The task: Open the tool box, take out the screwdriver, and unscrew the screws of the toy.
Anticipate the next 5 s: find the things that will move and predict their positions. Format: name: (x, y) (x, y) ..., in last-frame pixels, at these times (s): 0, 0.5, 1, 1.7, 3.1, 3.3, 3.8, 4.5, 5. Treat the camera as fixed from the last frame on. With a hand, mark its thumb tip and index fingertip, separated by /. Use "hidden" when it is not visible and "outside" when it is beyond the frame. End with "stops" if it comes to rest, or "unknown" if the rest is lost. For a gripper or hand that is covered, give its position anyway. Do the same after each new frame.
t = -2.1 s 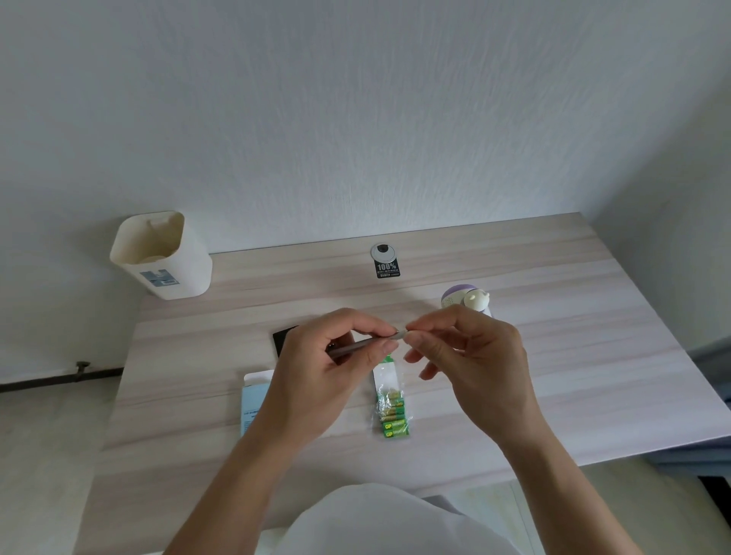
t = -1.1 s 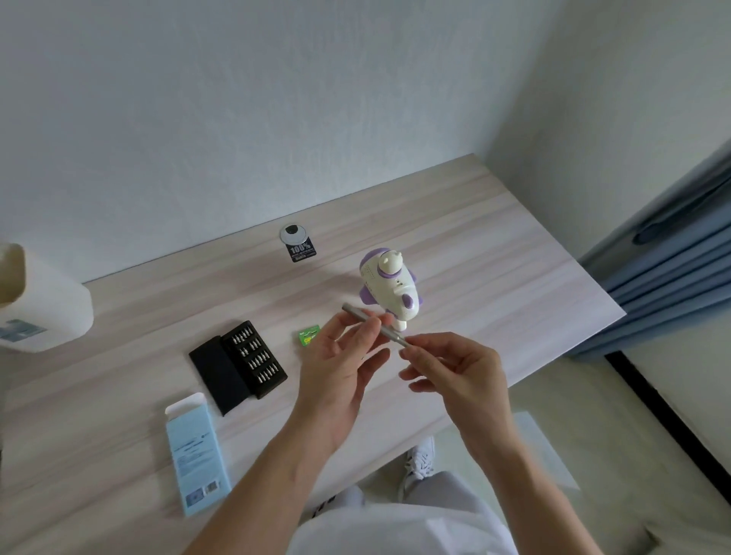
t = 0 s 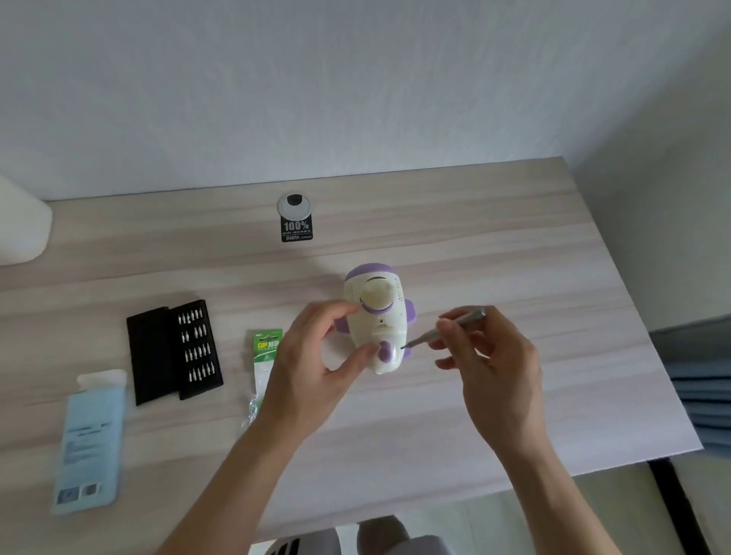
silver precision screwdriver: (445, 328) (427, 319) (420, 325) (406, 321) (396, 314) (401, 313) (398, 311) stops
left hand: (375, 344)/(358, 310) (386, 338)/(372, 282) stops
right hand: (447, 321)/(445, 328) (435, 314)/(432, 317) (427, 320)/(424, 321) (407, 320)/(406, 314) (378, 319)/(395, 319) (374, 308)/(411, 324) (373, 311)/(398, 311) (379, 318)/(395, 316) (373, 313)/(391, 315)

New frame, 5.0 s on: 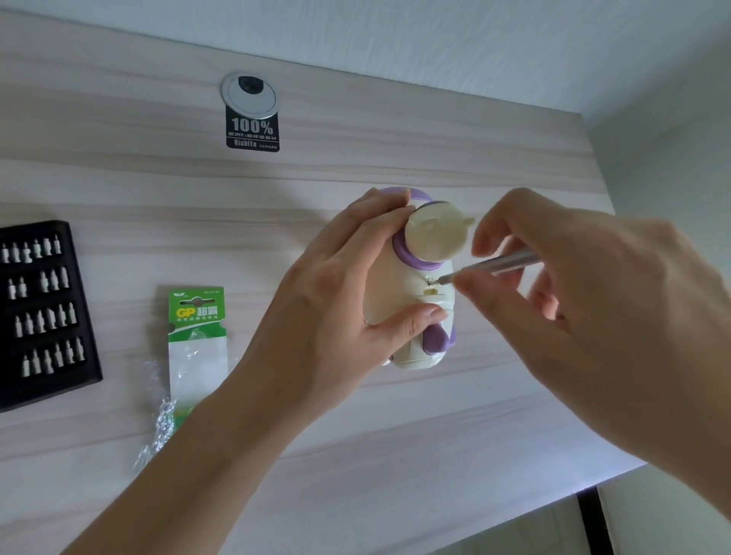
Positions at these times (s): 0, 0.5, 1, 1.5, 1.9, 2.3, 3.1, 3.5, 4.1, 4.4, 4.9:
silver precision screwdriver: (504, 263) (510, 266) (515, 261) (510, 256) (513, 259) (515, 259) (520, 264) (515, 260) (530, 289) (547, 294) (557, 310)
left hand: (437, 307)/(415, 218) (439, 306)/(417, 216) (440, 306)/(416, 214) (440, 306)/(420, 215) (439, 306)/(415, 215) (438, 306)/(417, 214) (439, 307)/(419, 217) (439, 306)/(422, 218) (436, 316)/(414, 206) (419, 309)/(381, 237) (429, 294)/(426, 285)
right hand: (458, 259)/(486, 267) (467, 228)/(512, 280) (474, 251)/(494, 274) (463, 253)/(484, 273) (464, 258)/(485, 278) (464, 254)/(483, 275) (479, 275)/(481, 275) (479, 274)/(482, 271) (486, 294)/(484, 294) (505, 293)/(498, 288) (544, 296)/(532, 321)

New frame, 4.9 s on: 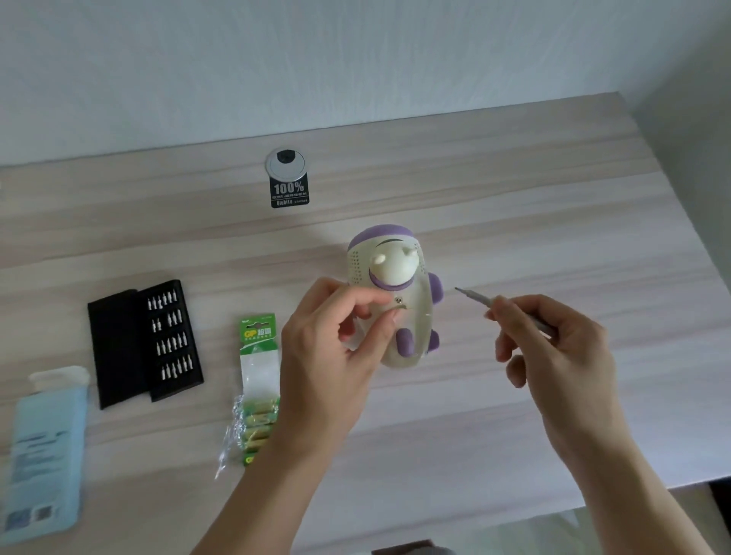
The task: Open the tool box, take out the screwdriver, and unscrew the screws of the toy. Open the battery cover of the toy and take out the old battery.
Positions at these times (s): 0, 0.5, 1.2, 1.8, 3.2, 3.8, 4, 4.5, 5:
silver precision screwdriver: (512, 314) (497, 301) (500, 302) (494, 307) (462, 377) (460, 384) (461, 385) (469, 500) (469, 500)
tiny metal screw: (399, 300) (408, 297) (404, 296) (401, 295) (355, 388) (358, 388) (349, 384) stops
left hand: (391, 310)/(387, 304) (404, 298)/(405, 285) (395, 294)/(404, 291) (392, 291)/(389, 296) (351, 388)/(346, 390) (352, 394)/(347, 389) (335, 383)/(334, 381) (232, 402)/(230, 393) (127, 508)/(122, 488)
right hand: (500, 302)/(491, 325) (478, 310)/(467, 312) (482, 318)/(468, 322) (479, 321)/(463, 327) (464, 375)/(472, 383) (455, 381)/(471, 388) (452, 385)/(473, 384) (480, 368)/(489, 355) (372, 428)/(380, 415)

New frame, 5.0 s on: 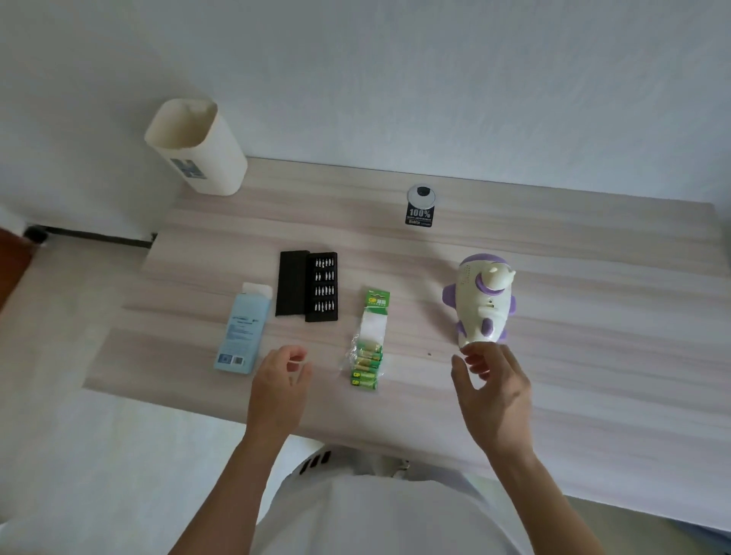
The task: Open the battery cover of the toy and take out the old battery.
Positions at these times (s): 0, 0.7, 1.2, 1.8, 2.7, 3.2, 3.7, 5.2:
white and purple toy bubble gun: (483, 299) (483, 299) (470, 306) (473, 309) (465, 308) (463, 309) (465, 310) (472, 306)
white battery cover with purple fin: (487, 324) (487, 324) (478, 332) (482, 333) (473, 331) (471, 332) (472, 335) (554, 368)
left hand: (306, 364)/(305, 354) (383, 313)/(384, 306) (469, 294)/(472, 254) (483, 293)/(488, 272) (467, 297)/(478, 274) (465, 298)/(475, 275) (465, 298)/(476, 275) (456, 331)/(446, 295)
right hand: (457, 363)/(464, 357) (478, 317)/(495, 341) (470, 331)/(492, 348) (492, 321)/(484, 320) (483, 310)/(479, 310) (477, 310)/(476, 311) (468, 321)/(479, 317) (559, 358)/(558, 352)

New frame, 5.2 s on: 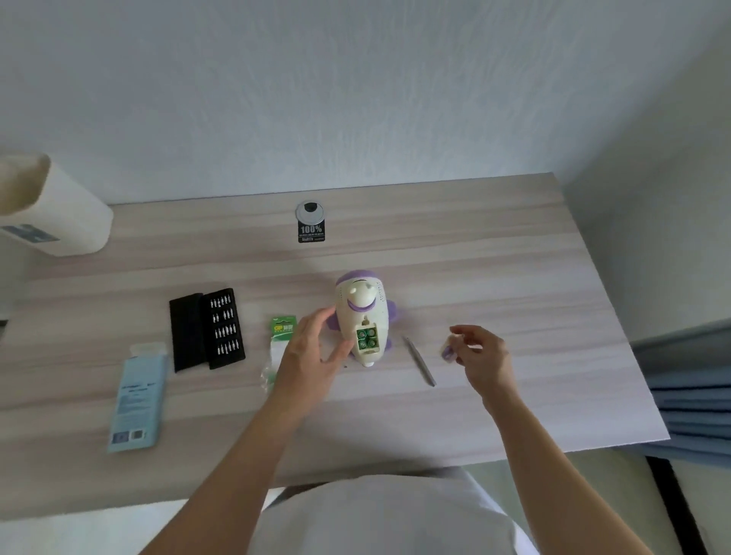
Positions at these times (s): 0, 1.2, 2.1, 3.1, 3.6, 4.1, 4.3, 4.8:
white and purple toy bubble gun: (362, 315) (365, 308) (367, 252) (403, 228) (372, 234) (375, 251) (371, 259) (352, 277)
bunch of loose green and gold batteries: (367, 338) (367, 338) hidden (378, 293) (347, 295) (329, 310) (317, 315) (272, 330)
left hand: (351, 343)/(336, 310) (390, 325)/(342, 317) (361, 262)/(357, 242) (371, 245)/(399, 235) (347, 249)/(373, 244) (329, 279)/(352, 276) (318, 283)/(337, 281) (280, 304)/(298, 302)
right hand: (453, 340)/(450, 335) (433, 337)/(434, 334) (418, 272)/(425, 268) (444, 238)/(489, 219) (414, 273)/(445, 238) (409, 308)/(422, 276) (397, 326)/(408, 302) (350, 318)/(363, 328)

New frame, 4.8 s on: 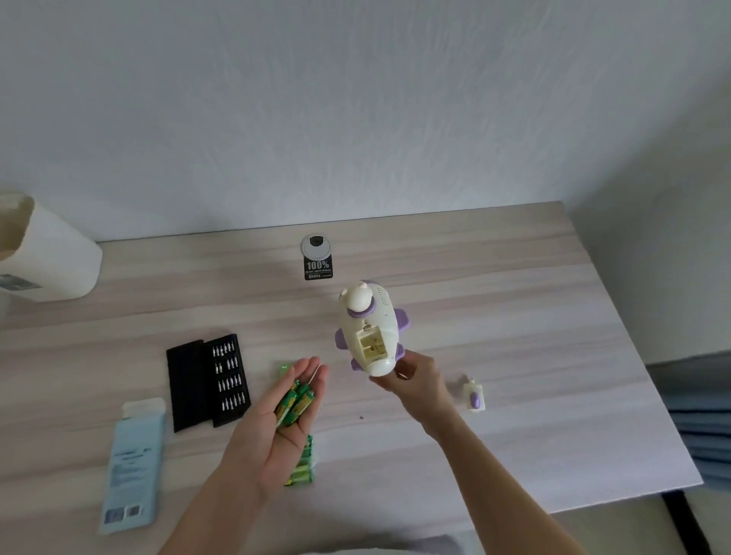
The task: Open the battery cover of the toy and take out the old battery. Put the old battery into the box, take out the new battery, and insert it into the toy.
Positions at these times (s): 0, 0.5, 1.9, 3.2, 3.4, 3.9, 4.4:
bunch of loose green and gold batteries: (294, 404) (292, 409) (285, 487) (54, 484) (67, 486) (77, 478) (131, 478)
left hand: (300, 371)/(320, 366) (302, 380)/(320, 374) (263, 460)/(281, 431) (34, 457)/(58, 428) (43, 460)/(66, 439) (57, 440)/(88, 434) (154, 464)/(103, 452)
right hand: (371, 372)/(384, 381) (368, 379)/(385, 378) (267, 511)/(306, 494) (56, 479)/(37, 473) (73, 479)/(58, 467) (57, 468)/(54, 452) (123, 459)/(120, 452)

